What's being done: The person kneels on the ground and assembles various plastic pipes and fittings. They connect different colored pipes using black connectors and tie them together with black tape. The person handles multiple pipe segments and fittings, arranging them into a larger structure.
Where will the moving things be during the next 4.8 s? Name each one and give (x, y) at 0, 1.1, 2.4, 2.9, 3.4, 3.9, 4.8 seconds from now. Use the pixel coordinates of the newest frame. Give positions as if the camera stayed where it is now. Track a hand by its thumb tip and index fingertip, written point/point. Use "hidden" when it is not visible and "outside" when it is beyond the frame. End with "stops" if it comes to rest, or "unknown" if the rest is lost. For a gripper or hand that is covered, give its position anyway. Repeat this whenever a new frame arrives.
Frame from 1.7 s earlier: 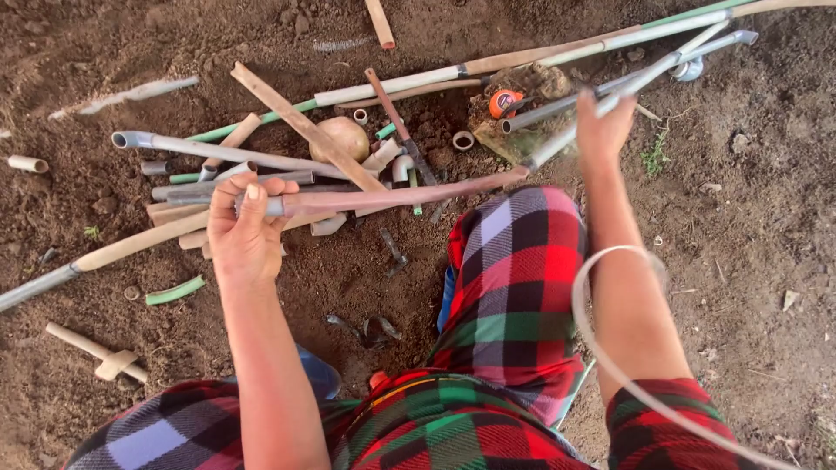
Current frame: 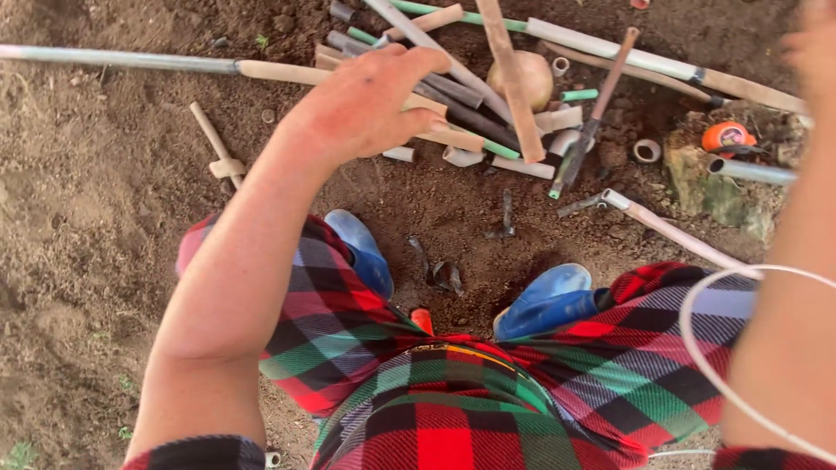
long grey pipe with tan and pink hose ends: (131, 60) (31, 23) (216, 68) (236, 37) (251, 44) (251, 57) (247, 77)
black tape strip: (230, 67) (194, 62) (312, 71) (317, 60) (320, 74) (329, 80) (319, 92)
left hand: (439, 122)/(447, 71) (414, 128)/(424, 77) (500, 93)/(503, 53) (548, 44)/(555, 13) (545, 57)/(556, 28) (551, 54)/(553, 19) (536, 61)/(548, 28)
right hand: (734, 41)/(752, 25) (424, 112)/(438, 109) (569, 69)/(579, 53) (586, 35)/(598, 26) (592, 28)/(597, 31) (569, 24)/(578, 28) (576, 39)/(576, 31)

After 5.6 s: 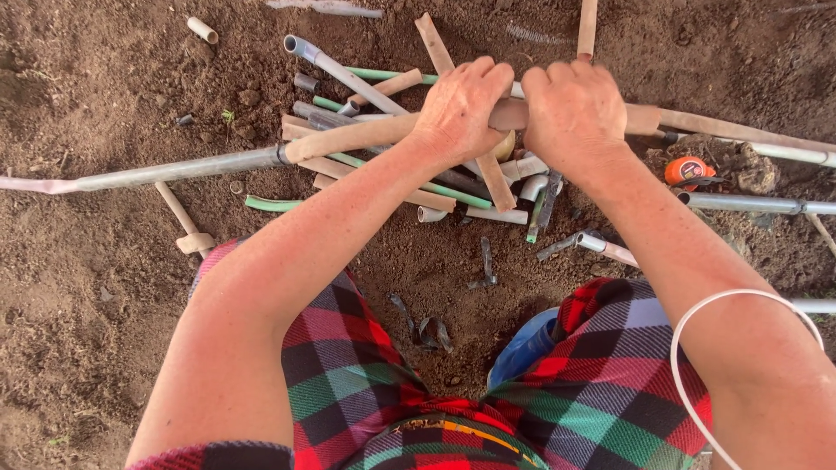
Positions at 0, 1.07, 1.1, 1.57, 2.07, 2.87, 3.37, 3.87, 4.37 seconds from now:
long grey pipe with tan and pink hose ends: (189, 168) (182, 139) (188, 140) (223, 129) outside (266, 96) (250, 92) (267, 102) (258, 120)
flat tan hose piece: (468, 115) (468, 115) (468, 115) (468, 115) (468, 115) (462, 109) (418, 85) (380, 135) (380, 135)
black tape strip: (274, 155) hidden hidden (369, 115) (379, 24) (403, 78) (392, 56) (418, 82) (430, 110)
left hand: (499, 113)/(498, 96) (381, 164)/(378, 137) (388, 168)/(385, 137) (343, 132)/(353, 113) unknown
right hand: (543, 107)/(543, 103) (447, 155)/(465, 132) (443, 156)/(465, 134) (503, 113)/(506, 99) (538, 73)/(542, 65) (487, 197)/(506, 172) (468, 175)/(477, 146) (493, 137)/(497, 144) (475, 133)/(477, 81)

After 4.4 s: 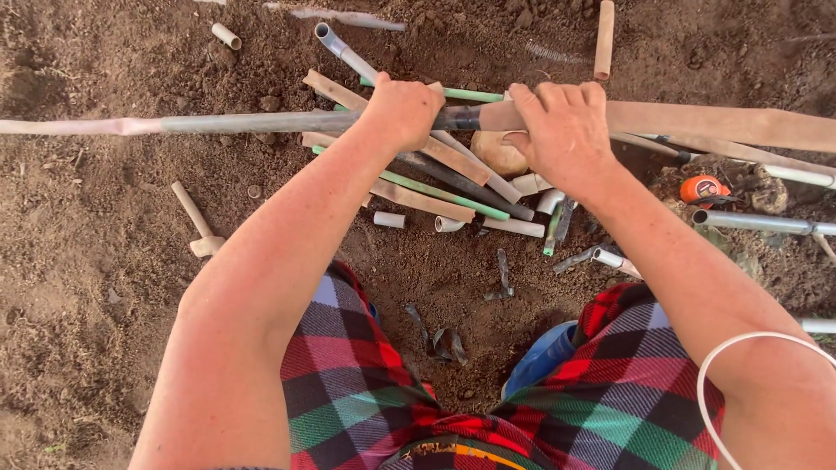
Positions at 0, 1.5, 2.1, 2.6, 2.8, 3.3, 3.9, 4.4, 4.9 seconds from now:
long grey pipe with tan and pink hose ends: (294, 121) (297, 112) (303, 130) (311, 109) (307, 102) (307, 109) stops
black tape strip: (461, 117) (476, 100) (480, 112) (472, 69) (472, 63) (482, 83) (483, 87) (482, 84) (488, 92)
left hand: (419, 132)/(428, 117) (447, 102)/(453, 102) (483, 96)/(484, 83) (443, 97)/(443, 77) (441, 90)/(445, 69) (444, 100)/(449, 81) (451, 106)/(453, 82) (453, 103)/(451, 80) (450, 110)/(456, 88)
right hand: (506, 140)/(510, 91) (515, 111)/(522, 83) (527, 127)/(537, 121) (503, 113)/(514, 118) (502, 125)/(515, 79) (490, 120)/(492, 109) (487, 122)/(487, 112) (484, 139)/(489, 101) (497, 123)/(493, 112)

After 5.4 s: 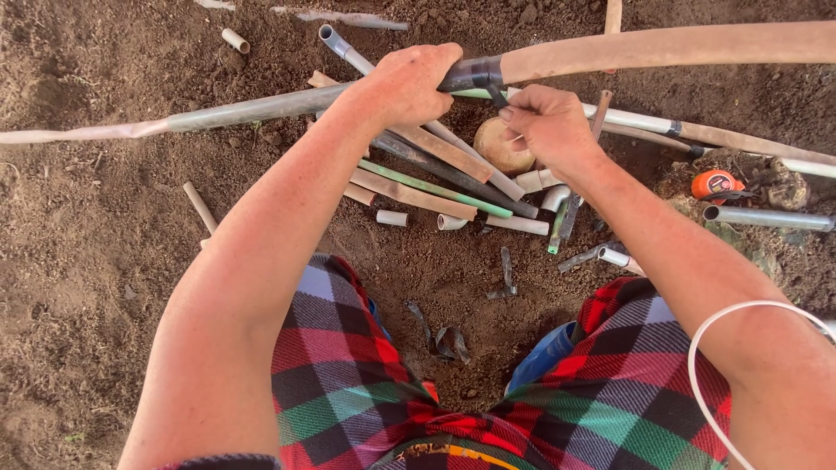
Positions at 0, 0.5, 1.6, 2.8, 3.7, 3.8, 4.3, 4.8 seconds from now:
long grey pipe with tan and pink hose ends: (298, 102) (309, 159) (339, 142) (330, 150) (316, 153) (313, 150) (308, 148) (314, 143)
black tape strip: (491, 84) (536, 115) (507, 77) (499, 115) (495, 145) (487, 138) (486, 127) (500, 119)
left hand: (442, 104)/(456, 85) (475, 181)/(495, 167) (514, 83)/(491, 96) (513, 144)/(516, 105) (533, 143)/(510, 146) (532, 126)/(504, 137) (523, 120)/(494, 114) (476, 152)/(478, 131)
right hand: (505, 116)/(501, 113) (569, 57)/(549, 69) (496, 155)/(516, 161) (535, 130)/(547, 116) (530, 115)/(526, 98) (533, 106)/(526, 120) (482, 146)/(475, 129) (498, 144)/(496, 141)

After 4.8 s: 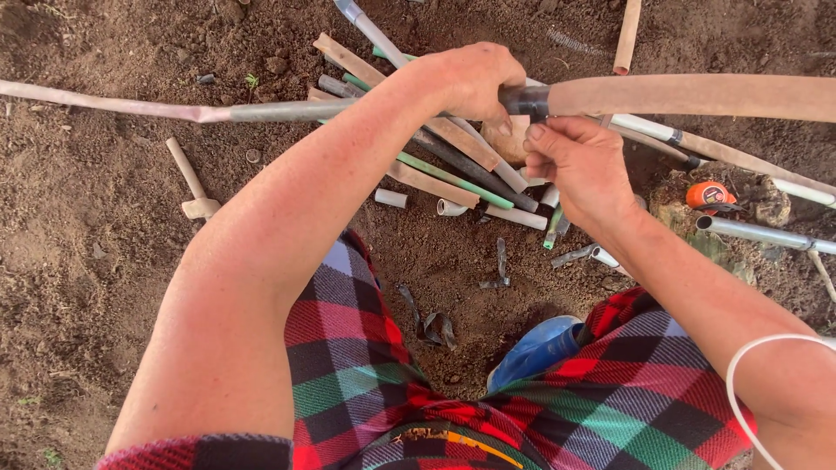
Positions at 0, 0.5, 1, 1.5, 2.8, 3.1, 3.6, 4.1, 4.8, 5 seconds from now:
long grey pipe with tan and pink hose ends: (333, 110) (358, 112) (369, 124) (352, 127) (545, 83) (605, 98) (609, 82) (632, 115) (626, 134) (619, 149)
black tape strip: (534, 107) (528, 120) (523, 137) (536, 149) (753, 139) (831, 132) hidden hidden hidden hidden
left hand: (503, 139)/(508, 116) (513, 129)/(517, 129) (501, 148)/(506, 143) (467, 145)/(470, 114) (420, 66)/(426, 63) (444, 109)/(459, 57) (417, 61)/(395, 47) (462, 80)/(439, 74) (460, 97)/(437, 93) (450, 89)/(437, 87)
right hand: (528, 133)/(527, 130) (575, 74)/(562, 59) (536, 144)/(548, 135) (539, 162)/(557, 151) (615, 149)/(623, 91) (664, 114)/(673, 118) (707, 114)/(724, 112) (689, 147)/(700, 144) (696, 155)/(711, 161) (668, 183)/(674, 184)

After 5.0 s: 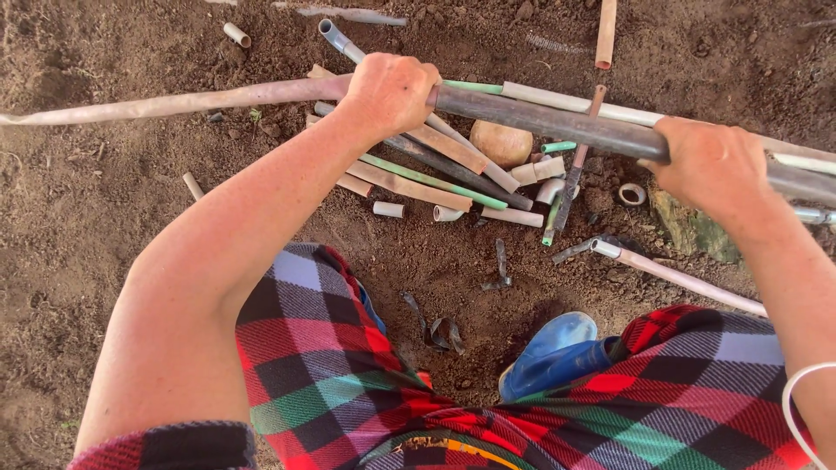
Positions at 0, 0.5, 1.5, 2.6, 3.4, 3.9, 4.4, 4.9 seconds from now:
long grey pipe with tan and pink hose ends: (594, 132) (581, 142) (575, 119) (591, 112) (594, 131) (597, 149) (585, 144) (637, 128)
left hand: (427, 95)/(415, 95) (436, 99)/(429, 96) (446, 117)/(427, 123) (429, 119)/(416, 106) (428, 119)/(415, 114) (421, 128)/(420, 130) (433, 125)/(417, 132) (367, 133)/(352, 122)
right hand: (649, 159)/(657, 160) (603, 176)/(616, 163) (640, 139)/(649, 124) (640, 138)/(656, 128) (631, 150)/(642, 149) (628, 171)/(632, 168) (616, 162)/(617, 163) (670, 132)/(660, 140)

